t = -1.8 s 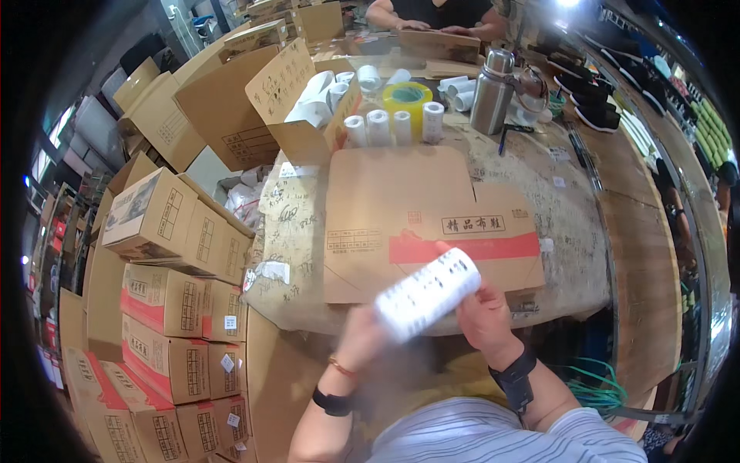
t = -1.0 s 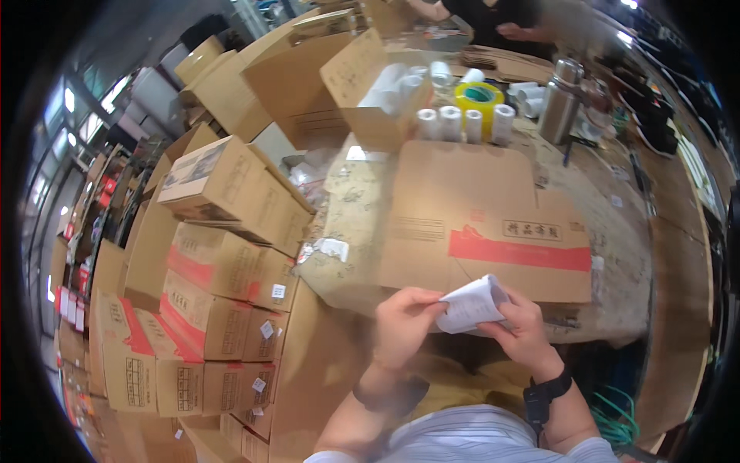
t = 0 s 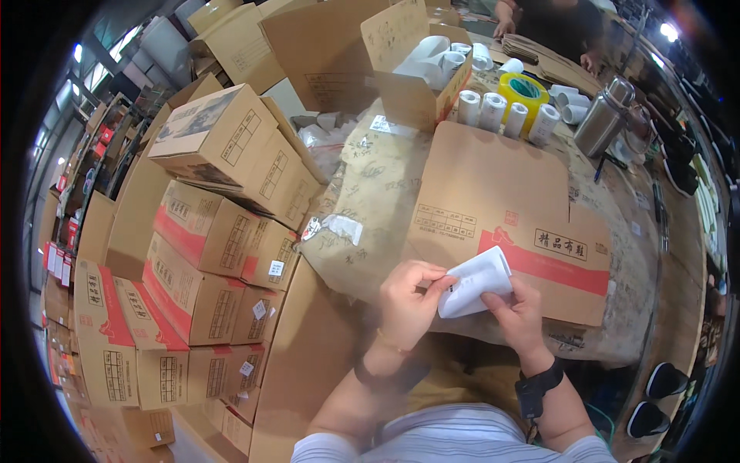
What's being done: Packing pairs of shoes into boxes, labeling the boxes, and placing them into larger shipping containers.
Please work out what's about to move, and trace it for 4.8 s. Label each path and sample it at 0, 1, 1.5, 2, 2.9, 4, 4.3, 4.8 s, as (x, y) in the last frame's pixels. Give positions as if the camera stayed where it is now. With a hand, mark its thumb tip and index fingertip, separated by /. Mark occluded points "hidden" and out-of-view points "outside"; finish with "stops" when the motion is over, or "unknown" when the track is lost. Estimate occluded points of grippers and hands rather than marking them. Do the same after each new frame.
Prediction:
white label roll: (475, 284) (535, 232) (478, 273) (474, 285) (522, 239) (469, 281) (470, 266) (520, 239)
white label backing paper strip: hidden hidden hidden (467, 335) (487, 300) (460, 322) (460, 311) (483, 288)
left hand: (448, 278)/(442, 273) (277, 174)/(260, 158) (465, 296)/(464, 235) (445, 282)/(441, 271) (309, 188)/(291, 178) (453, 280)/(440, 279) (440, 274)/(437, 270) (311, 206)/(309, 194)
right hand: (481, 296)/(485, 286) (546, 239)/(545, 230) (488, 293)/(483, 272) (483, 306)/(481, 288) (530, 256)/(523, 245) (470, 300)/(472, 284) (475, 284)/(475, 268) (527, 254)/(524, 245)

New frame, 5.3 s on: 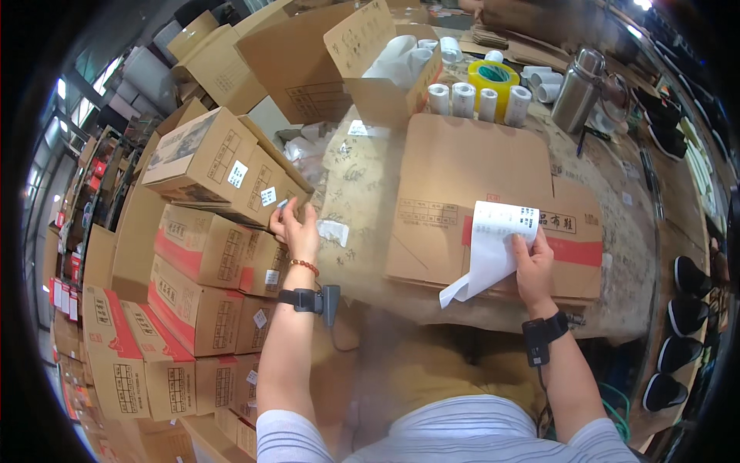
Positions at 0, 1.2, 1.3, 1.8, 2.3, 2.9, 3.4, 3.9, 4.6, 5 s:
white label roll: (506, 222) (500, 289) (475, 236) (509, 188) (550, 119) stops
white label backing paper strip: (476, 275) (535, 256) (544, 253) (524, 246) (559, 151) (446, 191) (387, 201) hidden hidden hidden
left hand: (308, 205)/(292, 200) (498, 230)/(499, 238) (440, 196)/(456, 202) (453, 189)/(465, 191) (458, 214)/(455, 201) (443, 186)/(469, 174) (351, 157)/(370, 187) (326, 128)/(290, 133) (435, 160)/(428, 129) (420, 175)/(417, 154)
right hand: (515, 236)/(511, 227) (507, 251)/(522, 247) (562, 224)/(568, 229) (526, 218)/(525, 201) (556, 124)/(557, 121) (465, 191)/(447, 174) (488, 211)/(488, 192) (478, 217)/(478, 209) (414, 254)/(403, 253) (406, 295)/(401, 290)

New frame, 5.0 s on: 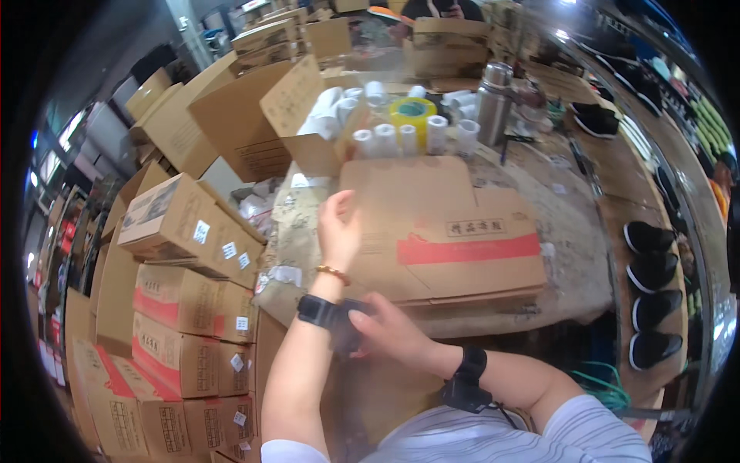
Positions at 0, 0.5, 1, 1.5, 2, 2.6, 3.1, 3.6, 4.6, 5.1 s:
brown shoe box with red stripe: (434, 229) (434, 235) (435, 236) (448, 236) (429, 241) (425, 233) (442, 239) (453, 238) (447, 217) (463, 226)
left hand: (355, 212)/(349, 195) (361, 293)/(334, 271) (351, 296)/(328, 258) (343, 275)/(320, 257) (374, 300)/(342, 282) (349, 299)/(336, 279) (337, 285)/(324, 267) (350, 288)/(333, 264) (384, 206)/(354, 170) (395, 220)/(381, 183)
right hand: (352, 312)/(351, 311) (515, 285)/(537, 249) (510, 284)/(534, 249) (534, 253)/(542, 237) (525, 274)/(533, 249) (511, 283)/(522, 257) (499, 299)/(518, 269) (507, 287)/(530, 258) (478, 195)/(472, 178) (519, 212)/(523, 169)

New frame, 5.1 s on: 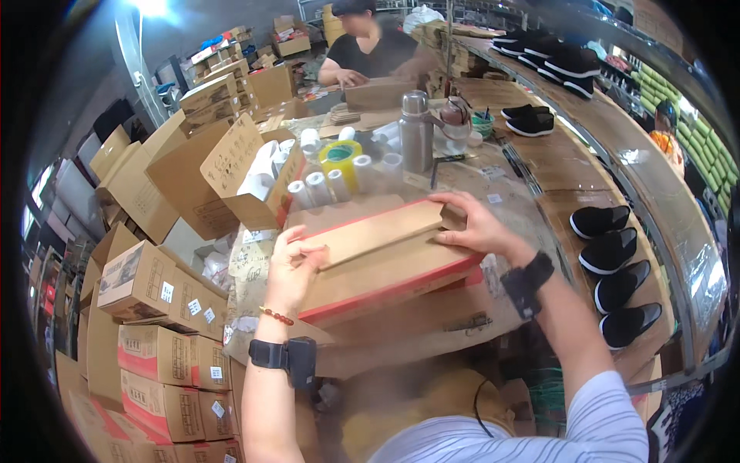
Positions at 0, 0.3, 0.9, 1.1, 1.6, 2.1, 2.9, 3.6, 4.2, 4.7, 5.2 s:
brown shoe box with red stripe: (387, 257) (395, 260) (381, 241) (383, 238) (389, 253) (361, 258) (358, 257) (363, 260) (365, 260) (374, 268) (341, 251)
pair of black slip-on shoes: (605, 237) (605, 237) (605, 237) (605, 241) (570, 238) (507, 249) (363, 261) hidden hidden hidden hidden
left hand: (327, 262)/(311, 230) (335, 267)/(319, 225) (338, 260)/(324, 228) (342, 259)/(327, 228) (337, 263)/(334, 240) (449, 310)/(438, 269) (318, 261)/(277, 233) (366, 301)/(351, 238) (367, 311)/(353, 257) (366, 296)/(348, 240) (338, 315)/(271, 271)
right hand: (442, 233)/(442, 190) (438, 236)/(447, 201) (595, 215)/(604, 208) (601, 226)/(612, 227) (576, 218)/(558, 216) (521, 246)/(498, 234) (439, 201)/(438, 196) (444, 257)/(401, 208) (436, 250)/(428, 212) (435, 217)/(432, 213) (423, 288)/(392, 222)

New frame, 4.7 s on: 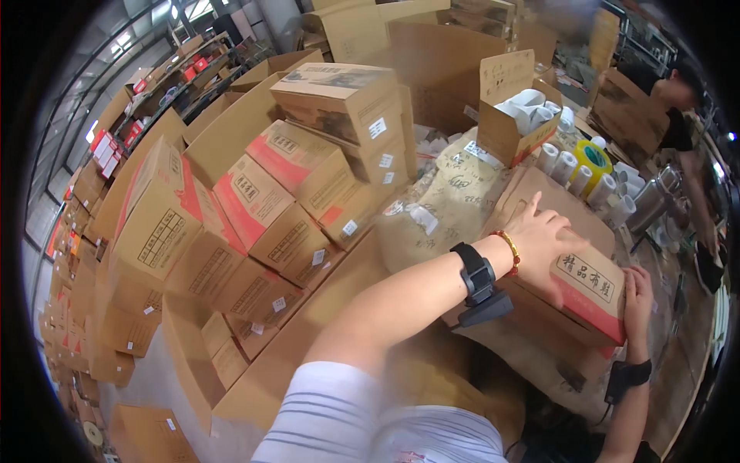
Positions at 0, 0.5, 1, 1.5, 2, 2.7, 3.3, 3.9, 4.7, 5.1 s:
brown shoe box with red stripe: (572, 272) (580, 240) (195, 175) (114, 175) (115, 168) stops
brown shoe box with red stripe: (555, 203) (555, 203) (555, 203) (555, 203) (556, 269) (584, 273) (571, 234) (580, 248) (577, 263) (578, 259)
pair of black slip-on shoes: outside outside outside outside outside outside outside outside outside (672, 397)
left hand: (556, 289)/(581, 235) (537, 286)/(543, 208) (174, 258)/(185, 244) (58, 182)/(59, 179) (461, 277)/(465, 245) (472, 220)/(468, 182) (522, 154)/(524, 150) (538, 212)/(541, 164) (544, 259)/(562, 229) (547, 267)/(565, 230)
right hand: (630, 277)/(628, 271) (599, 324)/(625, 257) (497, 306)/(500, 208) (528, 314)/(531, 286) (584, 352)/(612, 336) (620, 353)/(651, 329) (598, 259)/(609, 237) (625, 263)/(649, 233) (676, 392)/(679, 398) (685, 385)/(685, 396)

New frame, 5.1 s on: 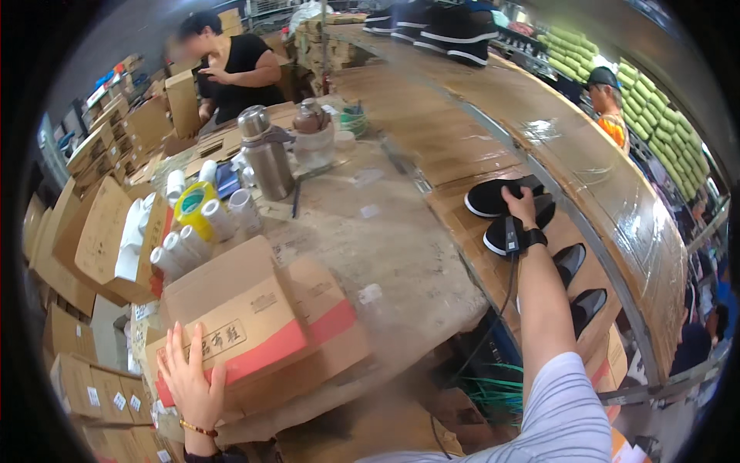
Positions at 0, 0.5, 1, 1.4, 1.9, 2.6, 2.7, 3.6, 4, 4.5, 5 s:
brown shoe box with red stripe: (229, 326) (230, 340) (202, 333) (202, 333) (222, 318) (231, 326) (233, 327) (135, 448) hidden hidden hidden
pair of black slip-on shoes: (510, 212) (443, 234) (384, 294) (283, 253) (231, 332) hidden hidden hidden hidden hidden hidden
left hand: (218, 366)/(195, 327) (201, 348)/(191, 323) (306, 388)/(286, 356) (225, 375)/(222, 359) (183, 344)/(141, 323) (230, 384)/(198, 322) (228, 384)/(197, 322) outside/(176, 458) unknown
right hand: (511, 185)/(525, 184) (449, 219)/(424, 214) (376, 289)/(344, 284) (276, 314)/(281, 310) (279, 266)/(280, 242) (294, 329)/(240, 281) (296, 328)/(242, 282) outside/(196, 422) (255, 458)/(229, 425) (286, 442)/(267, 423) (304, 434)/(289, 419)

